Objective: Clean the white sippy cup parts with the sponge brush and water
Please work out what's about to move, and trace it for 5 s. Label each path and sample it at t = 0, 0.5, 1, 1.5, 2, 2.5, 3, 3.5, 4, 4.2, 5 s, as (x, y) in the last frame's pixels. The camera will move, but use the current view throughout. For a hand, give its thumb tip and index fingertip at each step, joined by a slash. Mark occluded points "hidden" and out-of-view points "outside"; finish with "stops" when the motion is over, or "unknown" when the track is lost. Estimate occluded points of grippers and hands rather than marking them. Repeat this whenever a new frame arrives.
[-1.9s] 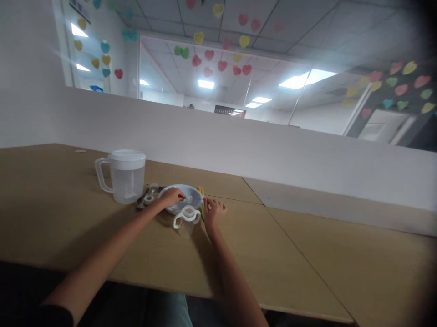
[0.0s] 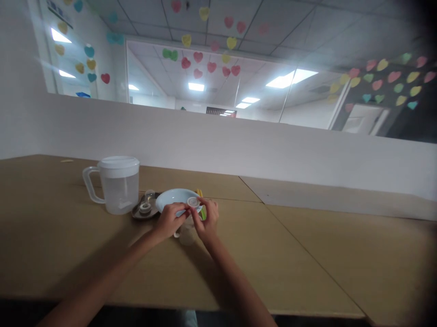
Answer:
round valve disc with straw: (193, 202) (188, 214) hidden hidden hidden hidden hidden hidden hidden hidden hidden
white collar with nipple: (145, 209) (144, 203) (144, 199) (187, 216) (182, 212) (185, 211) (198, 204) (188, 213) stops
left hand: (191, 210)/(196, 209) (151, 199)/(154, 193) (142, 197)/(142, 190) (178, 220)/(184, 216) (176, 200)/(178, 199) (172, 205)/(175, 202) (189, 225)/(185, 202) (187, 225)/(185, 202) (185, 227)/(181, 214) (187, 225)/(184, 213) (188, 224)/(187, 207)
right hand: (194, 209)/(196, 200) (187, 217)/(189, 213) (190, 216)/(192, 208) (180, 226)/(189, 205) (177, 221)/(187, 202) (179, 221)/(189, 202) (196, 209)/(199, 197) (187, 217)/(187, 208) (188, 219)/(193, 214) (191, 220)/(193, 218) (193, 218)/(198, 202)

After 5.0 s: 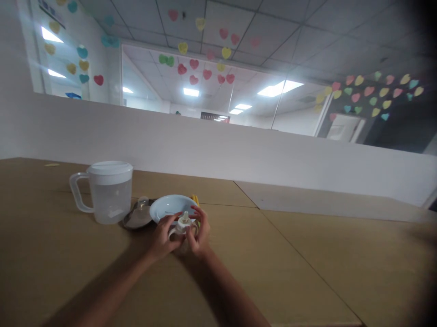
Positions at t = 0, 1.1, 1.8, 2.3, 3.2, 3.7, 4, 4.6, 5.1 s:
clear dome cap: (143, 203) (143, 203) (143, 203) (143, 203) (140, 208) (184, 214) stops
left hand: (184, 234)/(183, 215) (180, 240)/(180, 215) (183, 238)/(181, 212) (146, 212)/(147, 212) (142, 211)/(142, 203) (176, 218)/(178, 207) (177, 223)/(180, 211) stops
right hand: (190, 227)/(195, 210) (177, 227)/(185, 209) (177, 224)/(184, 211) (180, 223)/(184, 211) (182, 223)/(183, 213) (184, 226)/(193, 206) (182, 228)/(188, 210) (182, 229)/(186, 218) (182, 228)/(185, 217)

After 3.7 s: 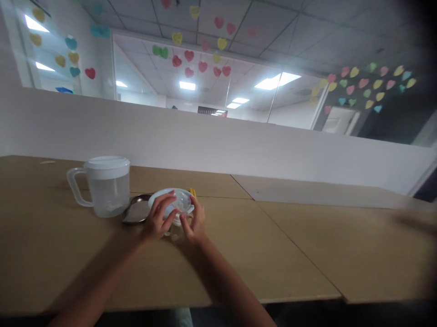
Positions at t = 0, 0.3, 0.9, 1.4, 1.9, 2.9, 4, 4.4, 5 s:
clear dome cap: (181, 204) (181, 205) (181, 207) (181, 207) (179, 209) (179, 210) (188, 200) stops
left hand: (173, 209)/(175, 198) (175, 213)/(178, 201) (177, 216)/(178, 201) (176, 216)/(177, 200) (175, 214)/(179, 207) (179, 226)/(177, 215) (181, 226)/(178, 217) stops
right hand: (182, 216)/(189, 197) (179, 217)/(185, 201) (180, 219)/(184, 208) (179, 218)/(183, 208) (179, 219)/(182, 208) (174, 216)/(179, 203) (188, 204)/(184, 196) (189, 202)/(185, 194) (191, 200)/(187, 191)

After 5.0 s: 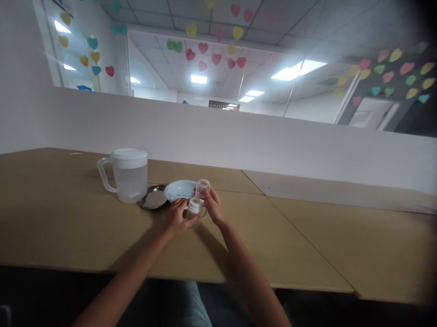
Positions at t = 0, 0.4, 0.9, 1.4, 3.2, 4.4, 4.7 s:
clear dome cap: (203, 188) (220, 184) (206, 193) (201, 192) hidden (180, 194) (180, 194)
right hand: (205, 191)/(201, 183) (218, 185)/(218, 184) (204, 195)/(209, 185) (202, 197)/(205, 186) (201, 195)/(197, 204) (207, 190)/(205, 188) (196, 208)/(198, 189)

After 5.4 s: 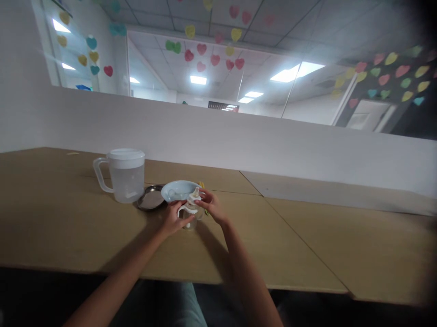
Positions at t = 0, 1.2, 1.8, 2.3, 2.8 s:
white collar with nipple: (195, 198) (208, 175) (200, 176) (193, 188) hidden
right hand: (195, 201)/(195, 190) (206, 181)/(209, 170) (196, 179)/(199, 171) (188, 193)/(189, 185) unknown

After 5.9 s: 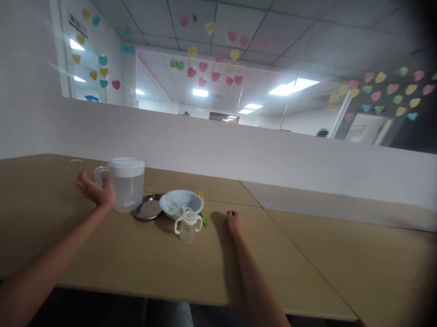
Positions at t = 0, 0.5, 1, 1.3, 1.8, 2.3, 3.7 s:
clear pitcher with white lid: (127, 184) (136, 178) (146, 172) (149, 178) (145, 186) (145, 189) (159, 186)

